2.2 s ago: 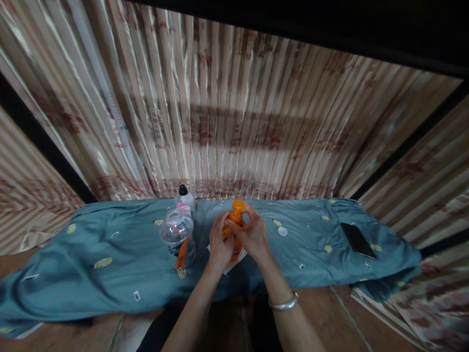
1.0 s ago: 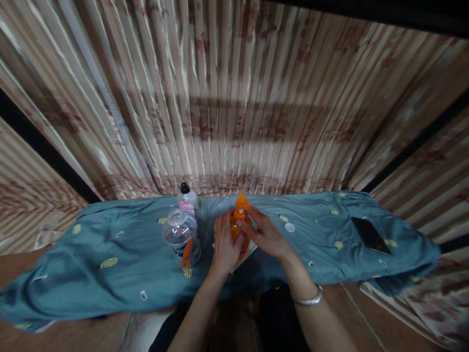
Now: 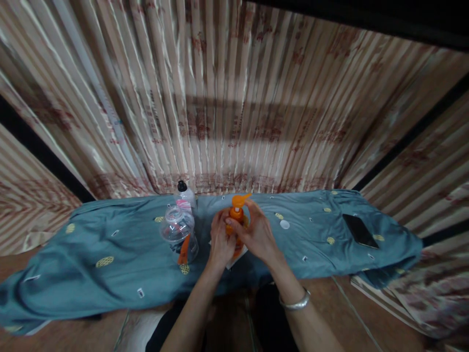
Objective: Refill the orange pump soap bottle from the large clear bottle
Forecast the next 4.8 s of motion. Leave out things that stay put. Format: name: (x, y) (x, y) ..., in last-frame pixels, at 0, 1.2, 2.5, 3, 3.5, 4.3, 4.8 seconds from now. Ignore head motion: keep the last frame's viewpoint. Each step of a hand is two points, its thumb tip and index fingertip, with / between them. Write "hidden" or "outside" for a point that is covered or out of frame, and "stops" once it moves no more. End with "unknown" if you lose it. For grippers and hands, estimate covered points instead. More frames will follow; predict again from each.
orange soap bottle: (235, 228) (234, 227) (232, 229) (222, 230) (227, 232) (234, 235) (238, 235)
orange pump head: (238, 202) (238, 202) (235, 200) (220, 199) (229, 201) (243, 204) (246, 205)
white paper tissue: (237, 255) (237, 255) (237, 255) (242, 246) (242, 218) (238, 211) (234, 214)
left hand: (231, 222)/(232, 210) (233, 226)/(232, 211) (238, 235)/(226, 216) (230, 233)/(219, 218) unknown
right hand: (230, 216)/(234, 208) (230, 215)/(231, 216) (260, 240)/(256, 241) (251, 238)/(249, 239) (242, 230)/(241, 227) (224, 215)/(229, 217) (223, 222)/(229, 220)

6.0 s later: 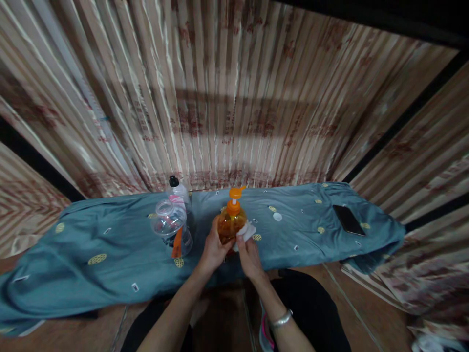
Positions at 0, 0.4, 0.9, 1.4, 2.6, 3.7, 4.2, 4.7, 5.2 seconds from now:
orange soap bottle: (232, 224) (234, 223) (232, 221) (221, 216) (217, 210) (230, 210) (227, 208) (224, 213) (225, 209)
orange pump head: (235, 196) (239, 194) (237, 193) (215, 185) (216, 175) (230, 176) (233, 180) (232, 186) (230, 182)
white paper tissue: (246, 233) (243, 216) (243, 233) (230, 236) (225, 257) (239, 247) stops
white bottle cap: (277, 216) (277, 216) (277, 216) (277, 216) (277, 216) (277, 216) (267, 215) (255, 214) hidden
left hand: (235, 236)/(225, 216) (234, 246)/(226, 222) (227, 234)/(224, 217) (228, 225)/(218, 212) (224, 216)/(212, 205) (238, 215)/(226, 203) (233, 217)/(222, 204) (230, 224)/(220, 209) (232, 219)/(221, 205)
right hand: (236, 232)/(233, 224) (220, 218)/(231, 205) (238, 233)/(233, 220) (237, 212)/(223, 221) (221, 253)/(230, 227) (252, 222)/(256, 203) (264, 215)/(262, 212) (252, 218)/(248, 210) (232, 234)/(239, 206)

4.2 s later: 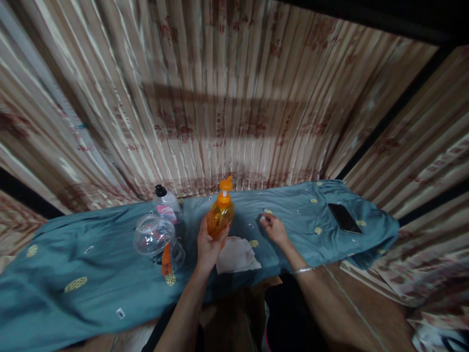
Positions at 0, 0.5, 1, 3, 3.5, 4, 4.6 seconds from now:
orange soap bottle: (221, 216) (219, 221) (219, 217) (282, 192) stops
orange pump head: (226, 186) (225, 193) (223, 188) (296, 164) stops
white bottle cap: (264, 220) (251, 221) hidden (255, 242) (255, 242) (255, 242) hidden
small clear bottle with pink label: (168, 205) (168, 205) (168, 205) (168, 205) (168, 205) (188, 218) (217, 236)
black bottle cap: (160, 191) (160, 191) (160, 191) (160, 191) (160, 191) (187, 198) (224, 208)
left hand: (227, 226)/(216, 212) (224, 234)/(213, 218) (226, 229)/(214, 214) (219, 265)/(216, 243) (233, 270)/(231, 259) (224, 274)/(229, 273) (223, 256)/(201, 229)
right hand: (261, 219)/(258, 216) (248, 225)/(244, 216) (228, 244)/(234, 213) (270, 214)/(285, 207) (190, 223)/(193, 200) unknown

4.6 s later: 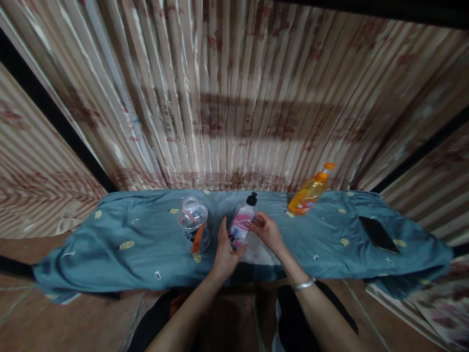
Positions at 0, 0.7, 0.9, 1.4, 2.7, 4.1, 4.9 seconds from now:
small clear bottle with pink label: (242, 225) (246, 235) (244, 236) (243, 236) (240, 234) (243, 234) (245, 236)
black bottle cap: (252, 199) (260, 212) (258, 212) (254, 212) (251, 211) (256, 211) (263, 210)
left hand: (244, 245)/(225, 218) (247, 255)/(234, 225) (246, 256)/(234, 226) (246, 258)/(236, 226) (241, 255)/(232, 225) (242, 256)/(236, 226) (242, 257)/(238, 227)
right hand: (242, 222)/(249, 220) (252, 217)/(254, 216) (250, 216)/(250, 215) (251, 216)/(246, 211) (252, 216)/(253, 207) (251, 217)/(253, 213) (261, 215)/(257, 208)

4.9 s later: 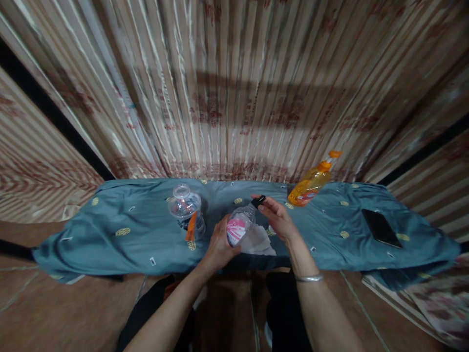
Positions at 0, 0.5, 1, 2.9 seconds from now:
small clear bottle with pink label: (240, 226) (230, 216) (238, 213) (245, 220)
black bottle cap: (259, 200) (289, 222) (290, 230) (290, 230)
left hand: (237, 247)/(234, 217) (235, 235)/(223, 210) (246, 232)/(229, 206) (198, 224)/(186, 216)
right hand: (257, 206)/(253, 198) (287, 227)/(284, 224) (292, 226)/(290, 217) (239, 240)/(242, 227)

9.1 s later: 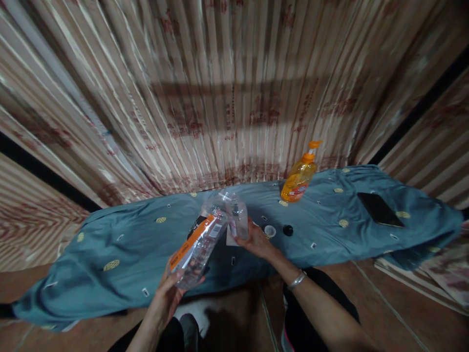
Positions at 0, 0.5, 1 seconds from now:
large clear bottle with orange handle: (199, 244) (204, 242) (207, 239)

